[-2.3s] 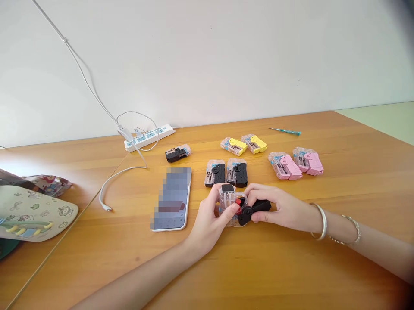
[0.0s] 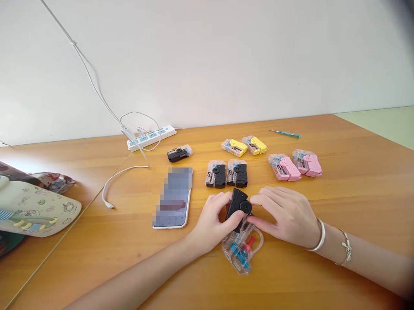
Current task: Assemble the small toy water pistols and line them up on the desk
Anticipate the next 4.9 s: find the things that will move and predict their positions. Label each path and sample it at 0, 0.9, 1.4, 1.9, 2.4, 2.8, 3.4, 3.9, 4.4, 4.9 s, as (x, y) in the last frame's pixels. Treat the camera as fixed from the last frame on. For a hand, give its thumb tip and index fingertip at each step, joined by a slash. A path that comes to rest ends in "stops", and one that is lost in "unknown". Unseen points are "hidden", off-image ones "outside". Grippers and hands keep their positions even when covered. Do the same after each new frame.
black pistol grip: (238, 208) (231, 212) (230, 209) (234, 205) (243, 211) (245, 204) (235, 198) (229, 196) (230, 191) (232, 192)
small round black cap: (246, 207) hidden hidden (254, 194) hidden hidden hidden hidden (255, 191) (255, 191)
small round black cap: hidden hidden hidden hidden (251, 206) (252, 210) (243, 202) (246, 199) (249, 197) (249, 197)
left hand: (243, 210)/(243, 211) (234, 208)/(227, 218) (232, 203)/(225, 215) (236, 204)/(243, 210) (240, 217)/(256, 219) (249, 220)/(254, 224) (238, 207)/(240, 224) (228, 201)/(227, 220) (230, 197)/(244, 209) (230, 197)/(245, 210)
right hand: (247, 212)/(251, 208) (246, 209)/(247, 213) (245, 200)/(243, 206) (259, 191)/(255, 193) (260, 212)/(248, 203) (260, 213)/(251, 207) (249, 205)/(249, 207) (242, 201)/(242, 207) (261, 185)/(249, 185) (265, 186)/(252, 186)

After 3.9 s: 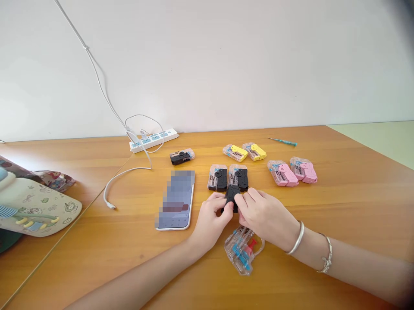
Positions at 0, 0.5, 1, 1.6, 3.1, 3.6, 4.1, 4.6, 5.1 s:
black pistol grip: (232, 199) (233, 193) (235, 195) (237, 196) (247, 196) (239, 209) (231, 203) (237, 212) (238, 211)
small round black cap: hidden (256, 194) (256, 194) hidden hidden hidden (250, 199) (249, 212) (247, 211)
left hand: (231, 203)/(230, 221) (233, 200)/(246, 211) (233, 200)/(247, 213) (235, 202)/(249, 215) (243, 212)/(247, 207) (247, 211)/(252, 202) (236, 204)/(241, 203) (243, 217)/(243, 221) (244, 214)/(246, 217)
right hand: (244, 203)/(244, 209) (261, 189)/(250, 189) (265, 191)/(253, 190) (255, 197)/(258, 198) (252, 206)/(254, 207) (254, 206)/(247, 211) (253, 200)/(249, 199) (250, 211)/(250, 211) (248, 211)/(249, 210)

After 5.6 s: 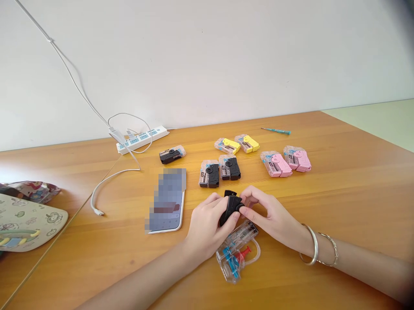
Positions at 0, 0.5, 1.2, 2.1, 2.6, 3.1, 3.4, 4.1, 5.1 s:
clear water pistol body: (236, 252) (236, 252) (233, 226) (231, 204) (232, 201) (227, 205) (223, 203) (218, 197) (228, 208)
black pistol grip: (230, 208) (255, 190) (254, 186) (254, 198) (256, 191) (256, 210) (255, 191) (249, 195) (248, 209)
small round black cap: (239, 207) (247, 195) (258, 181) (260, 196) hidden hidden hidden hidden hidden
small round black cap: hidden hidden hidden hidden hidden hidden hidden (246, 200) (243, 216)
left hand: (235, 211)/(240, 209) (242, 224)/(248, 210) (243, 220)/(242, 193) (228, 212)/(235, 218) (220, 197)/(233, 186) (231, 204)/(225, 182) (229, 203)/(226, 186) (224, 198)/(219, 182) (231, 206)/(228, 193)
right hand: (240, 206)/(241, 208) (255, 178)/(257, 182) (247, 187)/(241, 174) (244, 202)/(236, 187) (244, 199)/(242, 184) (247, 212)/(239, 200) (242, 199)/(240, 181) (239, 201)/(236, 189) (242, 215)/(237, 199)

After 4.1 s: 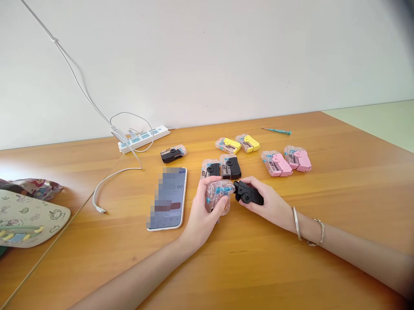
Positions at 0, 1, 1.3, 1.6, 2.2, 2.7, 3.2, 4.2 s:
clear water pistol body: (219, 195) (229, 206) (229, 207) (228, 207) (228, 207) (227, 206) (229, 194) (236, 211)
black pistol grip: (249, 194) (249, 207) (249, 207) (248, 208) (246, 208) (247, 206) (249, 197) (251, 197)
small round black cap: (246, 198) (244, 214) (244, 214) (243, 214) (242, 214) (239, 210) (240, 203) hidden
left hand: (225, 196)/(220, 181) (232, 204)/(229, 191) (231, 204)/(229, 191) (231, 204)/(228, 192) (231, 203)/(230, 193) (227, 197)/(226, 190) (229, 201)/(229, 188) (227, 207)/(242, 213)
right hand: (240, 200)/(237, 188) (243, 213)/(237, 197) (242, 213)/(238, 199) (242, 213)/(237, 200) (241, 214)/(235, 200) (241, 216)/(233, 192) (240, 203)/(237, 188) (253, 198)/(242, 203)

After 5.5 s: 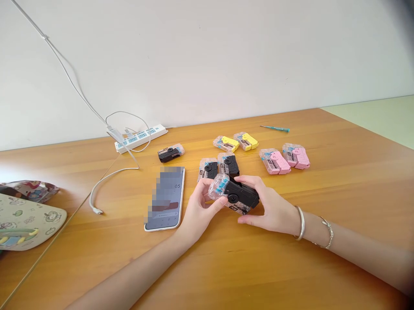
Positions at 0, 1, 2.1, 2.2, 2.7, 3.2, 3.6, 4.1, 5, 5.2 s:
clear water pistol body: (224, 191) (249, 162) (243, 158) stops
black pistol grip: (243, 194) (258, 165) (253, 160) stops
clear water pistol body: (223, 163) (223, 163) (227, 182) (230, 193) (230, 200) (228, 207) (225, 211) (221, 211) (223, 204) (224, 203)
black pistol grip: (233, 165) (233, 165) (238, 181) (243, 191) (246, 205) (248, 193) (247, 197) (241, 202) (244, 194) (246, 190)
left hand: (229, 196)/(219, 191) (225, 200)/(235, 200) (232, 217)/(244, 220) (229, 212)/(239, 213) (234, 208)/(225, 178) (235, 217)/(230, 181) (232, 214)/(229, 184) (230, 203)/(228, 186) (226, 195)/(223, 178) (230, 196)/(226, 178)
right hand: (239, 215)/(234, 180) (254, 175)/(245, 155) (236, 201)/(226, 173) (241, 214)/(231, 181) (232, 231)/(233, 188) (249, 195)/(233, 181) (251, 199)/(230, 182) (248, 202)/(228, 186) (249, 192)/(234, 175) (251, 190)/(239, 172)

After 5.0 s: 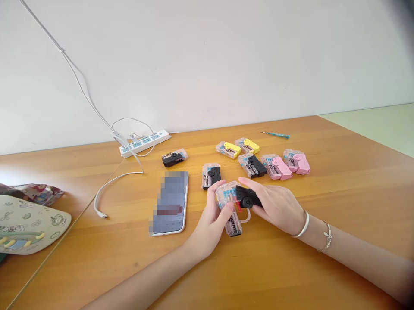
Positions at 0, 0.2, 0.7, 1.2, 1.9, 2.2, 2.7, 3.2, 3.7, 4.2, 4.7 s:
clear water pistol body: (230, 208) (231, 206) (230, 205) (238, 225) (236, 235) stops
black pistol grip: (249, 198) (251, 194) (255, 185) (253, 187) (246, 211) (243, 203) (231, 192) (223, 187) (221, 191) (220, 187) (233, 192)
left hand: (231, 199)/(227, 182) (235, 200)/(230, 183) (230, 200)/(231, 186) (240, 219)/(241, 207) (235, 214)/(235, 215) (236, 212)/(236, 216) (232, 201)/(236, 213) (224, 196)/(222, 213) (223, 195)/(218, 214) (218, 193)/(225, 204) (232, 204)/(240, 206)
right hand: (253, 197)/(238, 180) (255, 195)/(243, 176) (258, 189)/(247, 179) (257, 191)/(247, 183) (245, 209)/(250, 209) (249, 198)/(260, 204) (240, 201)/(240, 194) (233, 196)/(239, 195) (234, 198)/(237, 205) (234, 187)/(237, 193) (249, 189)/(243, 191)

